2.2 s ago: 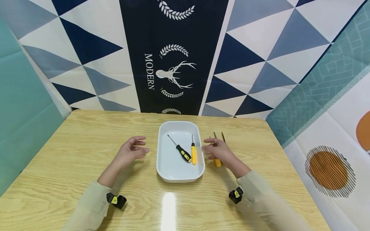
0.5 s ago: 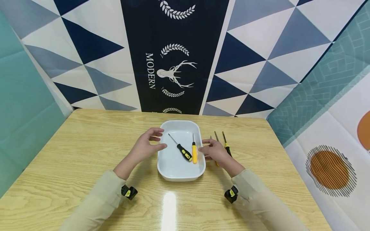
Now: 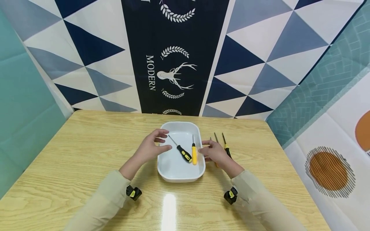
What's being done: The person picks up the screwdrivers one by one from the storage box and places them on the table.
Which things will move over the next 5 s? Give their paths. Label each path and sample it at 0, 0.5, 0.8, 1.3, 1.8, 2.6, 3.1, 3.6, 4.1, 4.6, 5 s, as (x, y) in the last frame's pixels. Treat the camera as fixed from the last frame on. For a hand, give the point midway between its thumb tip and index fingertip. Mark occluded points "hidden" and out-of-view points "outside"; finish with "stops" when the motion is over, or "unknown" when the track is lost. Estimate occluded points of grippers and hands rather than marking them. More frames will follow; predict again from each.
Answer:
left hand: (176, 139) (178, 140) (182, 141) (185, 143) (186, 145) (188, 146) (187, 150) (186, 150) (188, 150) stops

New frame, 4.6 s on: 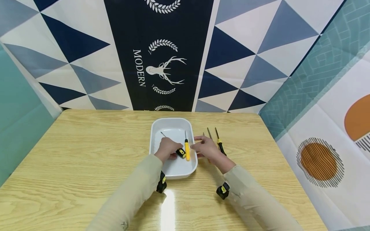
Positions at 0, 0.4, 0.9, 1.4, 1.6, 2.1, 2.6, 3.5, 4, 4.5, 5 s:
black screwdriver with yellow accents: (175, 146) (175, 146) (178, 146) (178, 145) (178, 144) (181, 141) (178, 137) (161, 133) (153, 134) (136, 135) (121, 138)
left hand: (182, 146) (182, 147) (185, 148) (184, 148) (184, 147) (189, 146) (187, 142) (169, 138) (160, 138) (142, 139) (128, 142)

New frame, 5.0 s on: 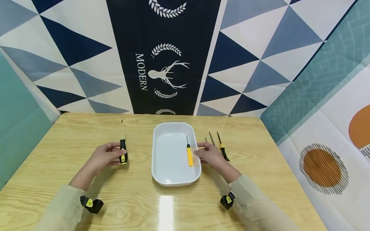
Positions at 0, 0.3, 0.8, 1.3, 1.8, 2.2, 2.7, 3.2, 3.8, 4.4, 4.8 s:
black screwdriver with yellow accents: (123, 144) (119, 145) (113, 146) (108, 149) (107, 150) (107, 151) (106, 152) (105, 153) stops
left hand: (129, 147) (125, 148) (120, 149) (115, 153) (113, 154) (113, 154) (112, 155) (111, 157) (108, 157) (106, 155) (109, 148)

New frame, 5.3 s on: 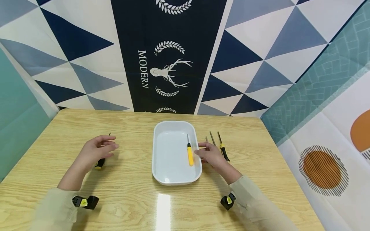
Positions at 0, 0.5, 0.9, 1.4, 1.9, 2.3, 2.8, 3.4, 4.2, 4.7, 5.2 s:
left hand: (122, 141) (145, 141) (165, 142) (184, 145) (193, 148) (196, 149) (195, 152) (197, 153) (199, 157) (199, 155) (195, 152)

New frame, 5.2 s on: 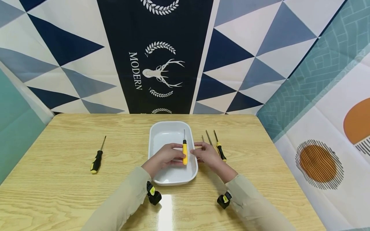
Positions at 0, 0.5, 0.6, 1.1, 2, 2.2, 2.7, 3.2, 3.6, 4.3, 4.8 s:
yellow-handled screwdriver: (185, 147) (182, 145) (180, 144) (174, 142) (166, 142) (165, 142) (157, 142) (152, 142) (148, 144) (145, 145) (139, 147)
left hand: (191, 151) (187, 149) (186, 148) (179, 146) (172, 147) (170, 147) (162, 146) (157, 146) (153, 148) (149, 150) (143, 151)

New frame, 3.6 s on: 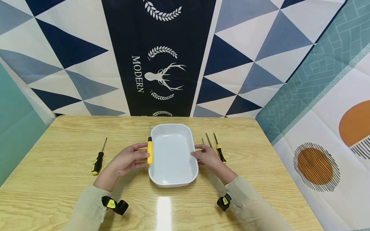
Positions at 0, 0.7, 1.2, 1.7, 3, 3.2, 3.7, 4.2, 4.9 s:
yellow-handled screwdriver: (150, 145) (146, 147) (140, 148) (134, 151) (126, 154) (125, 154) (126, 156) stops
left hand: (154, 149) (151, 151) (144, 153) (138, 154) (131, 157) (130, 158) (131, 160) stops

